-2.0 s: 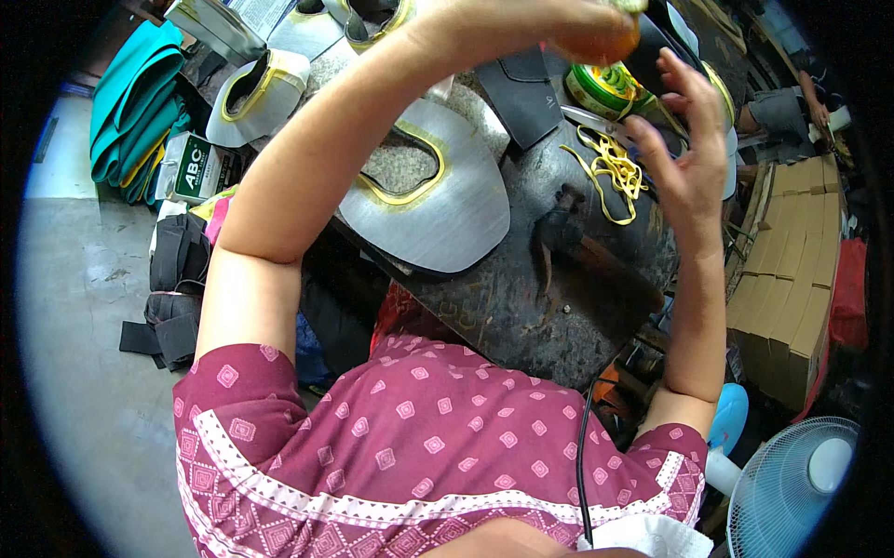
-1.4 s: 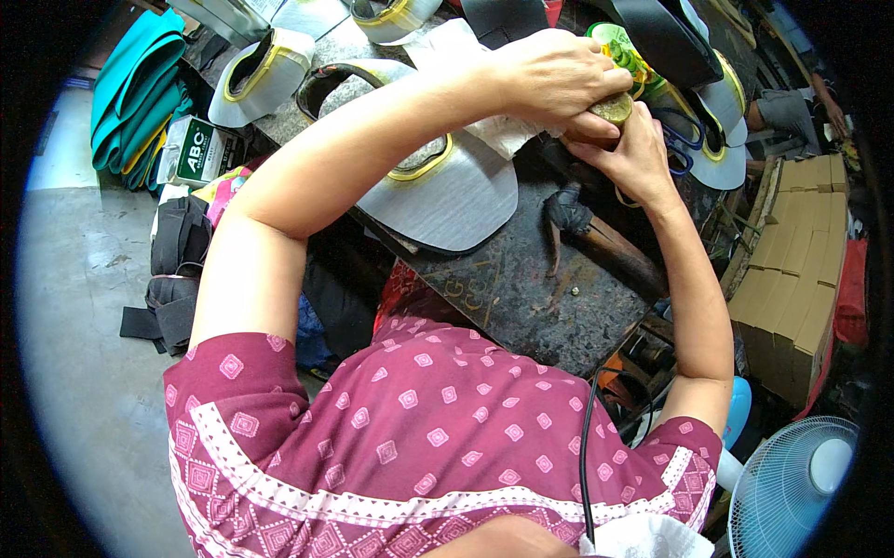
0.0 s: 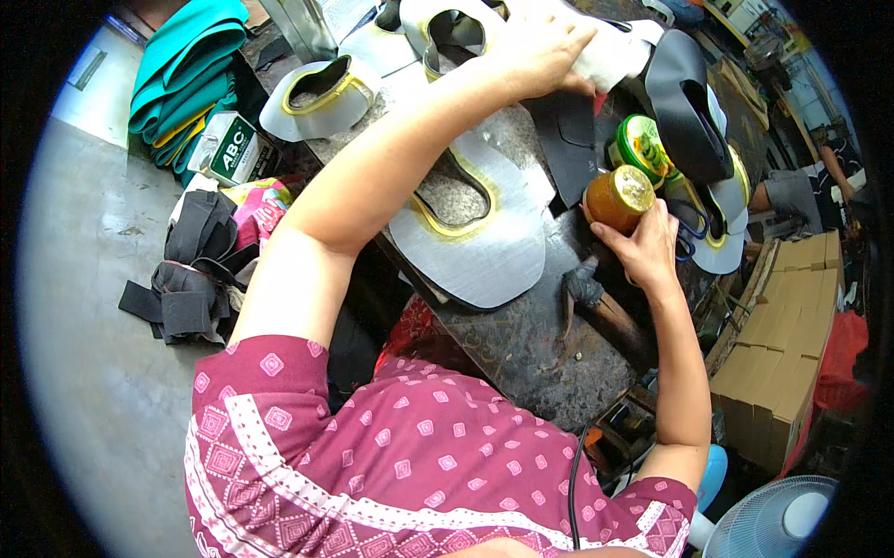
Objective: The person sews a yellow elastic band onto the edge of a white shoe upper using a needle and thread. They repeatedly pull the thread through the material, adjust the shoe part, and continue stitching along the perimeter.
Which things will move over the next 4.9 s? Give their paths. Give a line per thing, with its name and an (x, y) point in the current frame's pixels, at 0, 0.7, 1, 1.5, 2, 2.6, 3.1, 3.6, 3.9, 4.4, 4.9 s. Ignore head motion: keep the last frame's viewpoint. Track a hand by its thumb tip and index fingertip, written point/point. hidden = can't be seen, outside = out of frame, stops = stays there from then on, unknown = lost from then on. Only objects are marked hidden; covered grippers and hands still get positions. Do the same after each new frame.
amber glue jar: (616, 201) (624, 228) (621, 228) (622, 215) stops
glue-crusted jar lid: (634, 188) (643, 181) (647, 177) (653, 171) (645, 177) (636, 197) stops
white cloth piece: (603, 52) (585, 67) stops
grey shoe upper with yellow trim: (472, 237) (472, 237) (472, 237) (472, 237) (472, 237) (472, 237) (472, 237) (463, 218) (468, 242) (477, 252) (471, 251)
left hand: (593, 80)/(589, 21) (659, 202)/(638, 180) (646, 234)/(658, 201) (648, 175)/(663, 158) (651, 170)/(650, 166) (617, 250)/(614, 207) (428, 249)/(406, 252) (449, 271)/(434, 289) (439, 230)/(454, 188) (445, 226)/(463, 186) (435, 218)/(453, 182)
right hand: (595, 227)/(634, 189) (595, 233)/(628, 205) (595, 238)/(627, 206) (635, 226)/(662, 175) (663, 208)/(640, 189) (692, 236)/(670, 211) (675, 218)/(682, 187) (501, 220)/(487, 146) (507, 236)/(514, 158) (512, 261)/(499, 192) (514, 307)/(496, 222)

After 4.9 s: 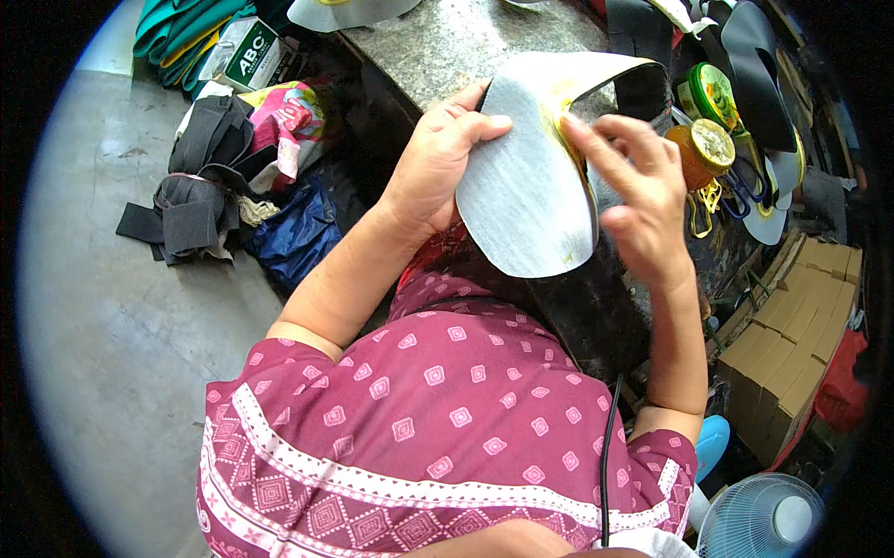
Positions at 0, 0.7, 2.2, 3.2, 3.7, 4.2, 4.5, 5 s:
grey shoe upper with yellow trim: (538, 160) (528, 164) (538, 153) (563, 173) (563, 173) (544, 158) (532, 79) (605, 107)
left hand: (500, 117)/(520, 84) (494, 139)/(508, 104) (466, 149)/(468, 99) (719, 146)/(701, 120) (615, 25)/(596, 22) (562, 45)/(557, 53) (564, 6)/(580, 16) (626, 26)/(645, 38)
right hand: (597, 226)/(572, 131) (670, 206)/(586, 182) (605, 236)/(617, 202) (729, 176)/(712, 145) (751, 210)/(740, 177) (593, 52)/(656, 7) (663, 38)/outside (680, 100)/(669, 26)

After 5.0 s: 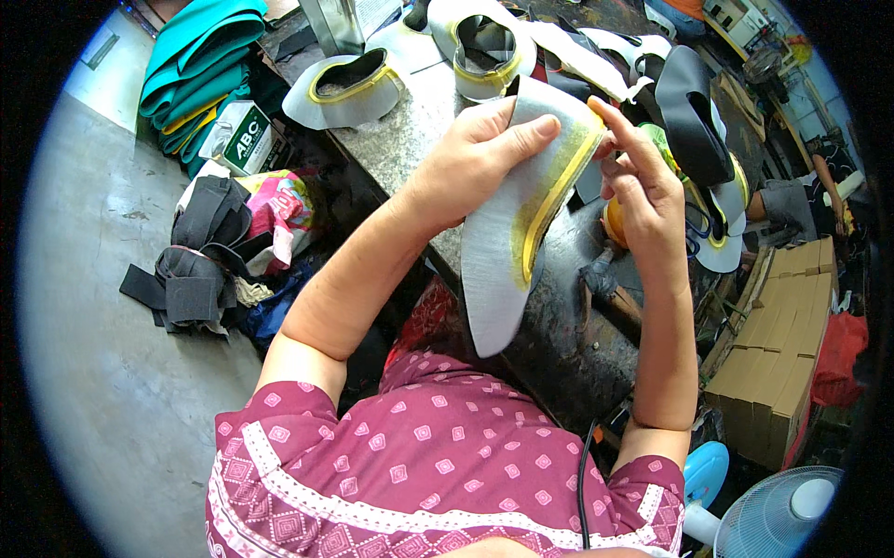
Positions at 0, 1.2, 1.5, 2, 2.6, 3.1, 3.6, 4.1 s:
grey shoe upper with yellow trim: (524, 209) (513, 188) (515, 198) (494, 140) (480, 169) (495, 168) (444, 150) (412, 126)
left hand: (552, 124)/(573, 127) (531, 100)/(547, 101) (554, 124)/(570, 116) (465, 93)/(479, 72) (464, 106)/(488, 67) (491, 103)/(525, 67) (378, 88)/(406, 44) (329, 99)/(317, 79)
right hand: (609, 172)/(593, 110) (582, 224)/(536, 200) (604, 178)/(592, 116) (591, 230)/(604, 157) (529, 265)/(571, 183) (532, 257)/(583, 176) (502, 192)/(553, 118) (484, 180)/(499, 103)

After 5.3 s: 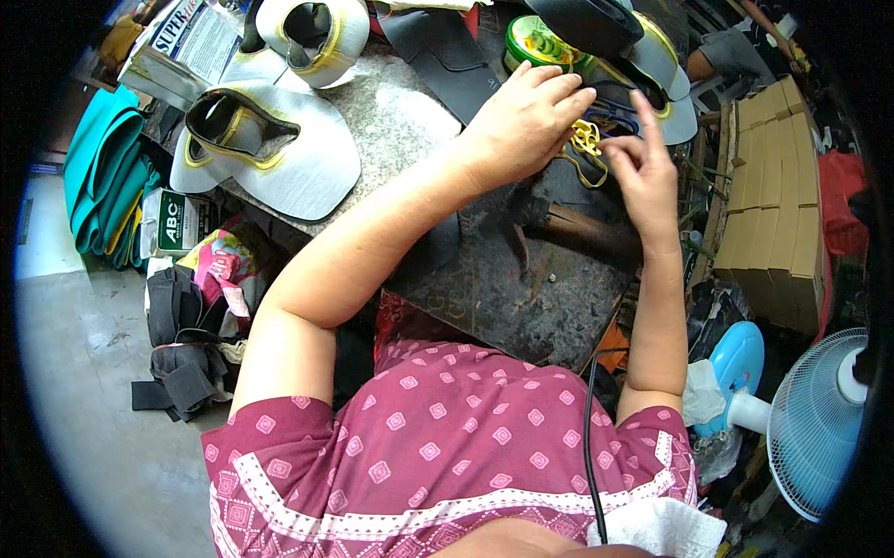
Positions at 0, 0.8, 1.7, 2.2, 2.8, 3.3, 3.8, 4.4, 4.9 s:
amber glue jar: (513, 121) (513, 121) (513, 121) (513, 121) (513, 121) (513, 121) (532, 117) (564, 92) (564, 92)
glue-crusted jar lid: (521, 97) (521, 97) (521, 97) (521, 97) (521, 97) (521, 97) (546, 99) (581, 77) (581, 77)
yellow elastic band: (585, 146) (575, 163) (574, 159) (581, 184) (590, 150) (557, 149) (456, 146) (587, 176) (572, 173)
blue-handled scissors: (609, 116) (609, 116) (663, 211) (652, 181) (614, 223) stops
left hand: (569, 129)/(595, 91) (548, 126)/(560, 63) (569, 256)/(571, 246) (499, 303)/(497, 291) (190, 209)/(218, 209) (163, 251)/(182, 261) (272, 250)/(283, 254) (416, 208)/(402, 197) (363, 197)/(343, 196)
right hand: (603, 151)/(634, 95) (630, 128)/(638, 74) (675, 241)/(701, 184) (623, 188)/(643, 110) (672, 122)/(675, 87) (682, 114)/(701, 87) (531, 129)/(561, 35) (436, 176)/(403, 110) (392, 183)/(344, 140)

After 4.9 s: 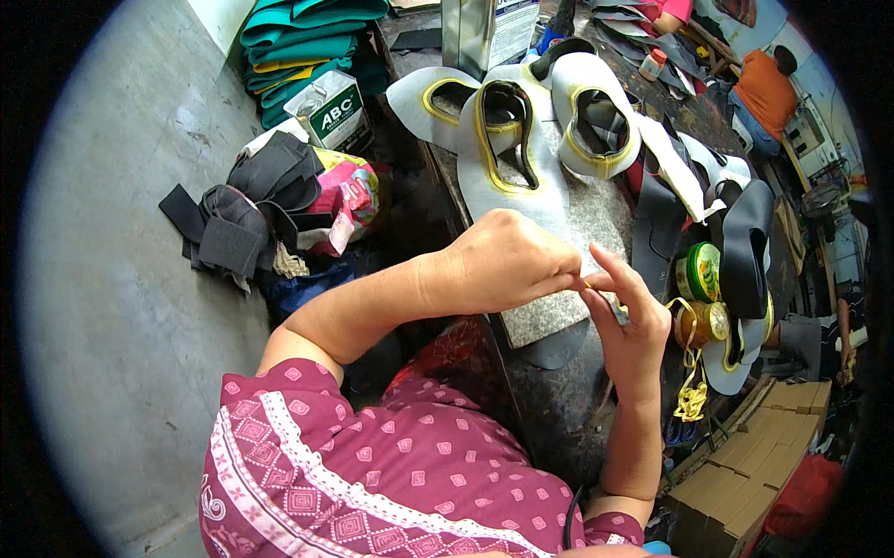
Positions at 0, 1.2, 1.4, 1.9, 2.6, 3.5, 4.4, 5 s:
grey shoe upper with yellow trim: (595, 119) (481, 54) (478, 97) (511, 119) (540, 145) stops
grey shoe upper with glued edge: (534, 75) (534, 75) (534, 75) (534, 75) (575, 75) (597, 270) (599, 294) (599, 294)
yellow elastic band: (691, 384) (689, 389) (690, 391) (695, 386) (697, 385) (666, 314) (642, 365) (676, 386)
left hand: (573, 292)/(555, 274) (521, 41)/(520, 44) (532, 64)/(514, 54) (560, 120)/(521, 64) (607, 57)/(584, 52) (562, 330)/(590, 302) (620, 384)/(612, 375) (579, 364)/(569, 351)
right hand: (586, 296)/(598, 247) (634, 278)/(651, 239) (633, 279)/(650, 240) (638, 274)/(656, 236) (638, 271)/(655, 235) (711, 291)/(725, 266) (635, 373)/(652, 347) (614, 368)/(632, 339)

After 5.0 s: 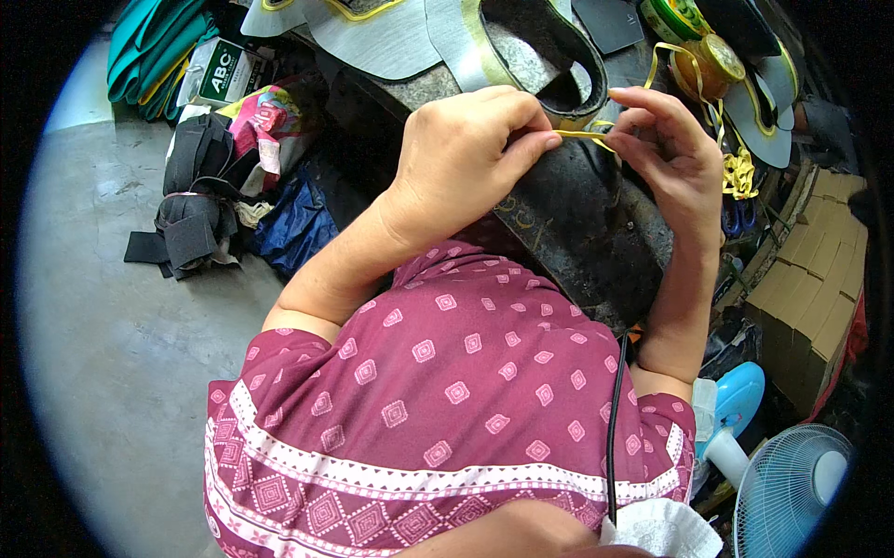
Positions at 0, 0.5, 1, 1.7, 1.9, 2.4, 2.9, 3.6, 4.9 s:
grey shoe upper with glued edge: (517, 53) (517, 55) (513, 38) (507, 36) (510, 43) (518, 38) (520, 43) (498, 53) (509, 98)
yellow elastic band: (705, 139) (706, 140) (711, 138) (633, 66) (590, 87) (603, 78) (585, 77) (577, 95) (573, 140)
left hand: (554, 144)/(534, 133) (537, 135)/(514, 122) (567, 123)/(564, 95) (519, 103)/(518, 99) (524, 114)/(519, 107) (532, 107)/(531, 94) (528, 108)/(542, 81) (514, 124)/(501, 106) (512, 175)/(534, 117)
right hand: (610, 138)/(611, 89) (602, 125)/(600, 82) (595, 110)/(590, 65) (575, 57)/outside (571, 59)/outside (619, 93)/(606, 8) (608, 76)/(585, 16) (592, 101)/(560, 44) (581, 145)/(561, 68)

